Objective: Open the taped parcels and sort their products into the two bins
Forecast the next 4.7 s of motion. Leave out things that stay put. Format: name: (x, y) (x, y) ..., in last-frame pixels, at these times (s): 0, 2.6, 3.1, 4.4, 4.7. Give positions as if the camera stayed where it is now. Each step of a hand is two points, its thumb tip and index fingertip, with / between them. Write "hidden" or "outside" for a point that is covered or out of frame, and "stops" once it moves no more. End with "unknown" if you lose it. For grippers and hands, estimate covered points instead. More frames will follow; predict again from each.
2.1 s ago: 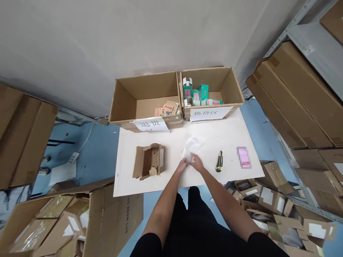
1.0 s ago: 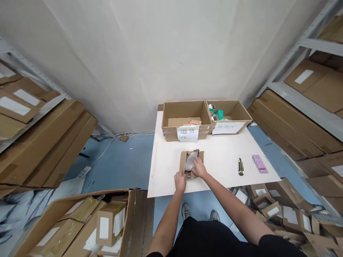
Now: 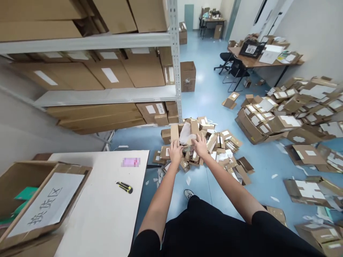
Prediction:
taped cardboard parcel with white label: hidden outside outside outside (93, 252)
left hand: (181, 149)/(183, 147) outside outside outside (113, 256)/(108, 245)
right hand: (194, 146)/(191, 140) outside outside outside (121, 235)/(105, 237)

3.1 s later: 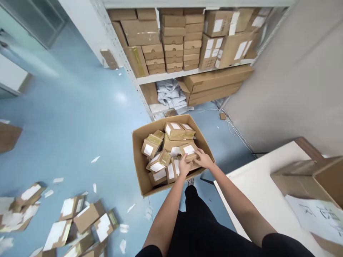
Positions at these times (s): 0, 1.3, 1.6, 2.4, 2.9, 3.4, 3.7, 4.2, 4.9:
taped cardboard parcel with white label: (189, 152) (285, 241) outside outside outside outside outside outside outside
left hand: (191, 163)/(187, 154) (272, 248)/(276, 233) outside (287, 256)/(303, 248) outside/(305, 251) outside/(303, 252) outside/(305, 254) outside/(304, 254) outside
right hand: (196, 159)/(194, 152) outside/(277, 244) outside outside outside outside outside outside outside

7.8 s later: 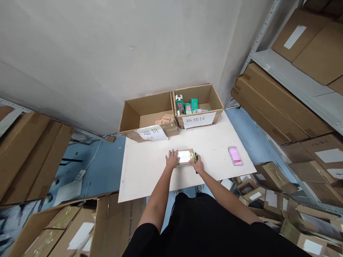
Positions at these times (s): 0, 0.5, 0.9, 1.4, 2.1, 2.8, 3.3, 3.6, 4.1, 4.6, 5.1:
taped cardboard parcel with white label: (183, 157) (186, 159) (183, 157) (183, 157) (183, 157) (183, 158) (183, 158) (182, 161) (168, 163) (150, 167) (157, 165)
black and yellow utility knife: (196, 161) (197, 152) (199, 147) (202, 162) (200, 162) (202, 167) (198, 156) (191, 153) (180, 163) (163, 167) (159, 160)
left hand: (179, 157)/(177, 151) (179, 166)/(186, 158) (189, 167)/(185, 157) (191, 164)/(184, 155) (190, 164)/(185, 155) (191, 165)/(185, 156) (178, 160)/(174, 154) (182, 169)/(179, 162) (168, 173)/(166, 162) (146, 174)/(146, 162) (154, 176)/(155, 160)
right hand: (191, 160)/(198, 154) (191, 155)/(198, 147) (195, 149)/(199, 143) (200, 161)/(199, 156) (199, 161)/(197, 155) (200, 165)/(199, 160) (190, 156)/(199, 151) (186, 148)/(188, 152) (178, 157)/(180, 161) (159, 163)/(161, 164) (158, 161)/(159, 158)

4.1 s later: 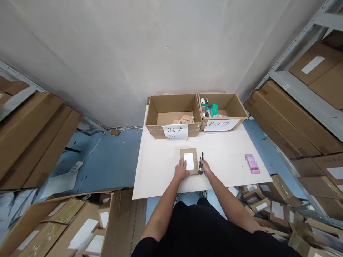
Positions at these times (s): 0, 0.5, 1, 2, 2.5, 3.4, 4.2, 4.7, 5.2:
taped cardboard parcel with white label: (189, 161) (170, 164) (176, 163) (178, 160) (179, 161) (182, 162) (182, 162) (183, 162) (185, 164)
black and yellow utility knife: (202, 163) (186, 165) (182, 157) (182, 159) (198, 167) (200, 167) (200, 171) (196, 166) (200, 163)
left hand: (188, 172)/(186, 160) (166, 170)/(166, 158) (173, 174)/(174, 158) (179, 172)/(177, 157) (181, 170)/(175, 160) (181, 168)/(182, 161) (181, 169)/(182, 162) (178, 164)/(178, 157) (180, 170)/(187, 164)
right hand: (200, 157)/(200, 161) (182, 160)/(183, 162) (180, 158)/(181, 156) (181, 166)/(181, 162) (195, 169)/(196, 163) (198, 166)/(197, 160) (199, 171)/(197, 166) (189, 164)/(199, 160) (192, 164)/(200, 156)

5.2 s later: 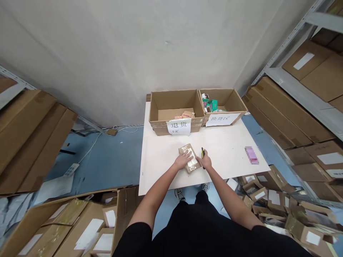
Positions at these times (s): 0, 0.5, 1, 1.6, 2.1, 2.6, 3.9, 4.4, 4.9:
taped cardboard parcel with white label: (190, 158) (184, 157) (183, 156) (183, 155) (185, 157) (187, 159) (192, 159) stops
black and yellow utility knife: (203, 156) (201, 149) (201, 161) (211, 165) (218, 152) stops
left hand: (185, 164)/(192, 157) (190, 163)/(187, 155) (190, 163)/(186, 155) (189, 161)/(185, 154) (188, 158)/(183, 151) (188, 161)/(179, 155) (189, 160)/(188, 159) (188, 158)/(188, 159) (182, 160)/(179, 154)
right hand: (196, 157)/(204, 150) (199, 149)/(201, 144) (200, 159)/(199, 154) (209, 162)/(210, 162) (223, 154)/(224, 153) (195, 157)/(199, 151) (190, 159)/(198, 150) (198, 162)/(201, 151) unknown

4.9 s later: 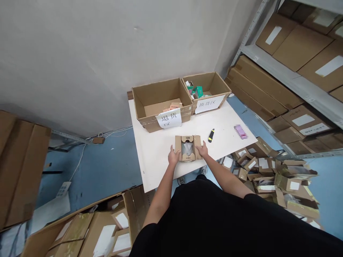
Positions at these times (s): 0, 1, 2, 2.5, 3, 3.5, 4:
taped cardboard parcel with white label: (188, 148) (187, 149) (166, 150) (153, 153) stops
white foam wrapping sheet: (188, 149) (187, 151) (180, 148) (182, 144) (187, 140) stops
green and white product box: hidden hidden (190, 144) (184, 143) (184, 142) (184, 142) (190, 131)
left hand: (179, 151)/(175, 145) (189, 165)/(187, 162) (168, 163)/(169, 163) (159, 168)/(159, 161) (184, 150)/(183, 146) (185, 146)/(183, 145) (189, 136)/(185, 132)

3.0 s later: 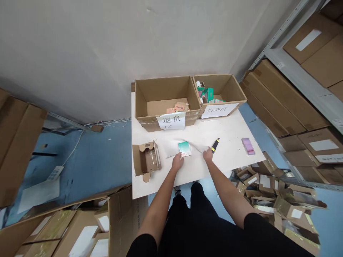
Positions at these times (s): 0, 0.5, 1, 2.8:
green and white product box: (184, 148) (184, 148) (193, 139) (195, 107)
left hand: (182, 158)/(182, 153) (184, 153)/(183, 151) (191, 145)/(186, 139) (203, 117)/(196, 107)
right hand: (203, 151)/(202, 145) (194, 160)/(188, 151) (198, 144)/(195, 135) (203, 112)/(198, 100)

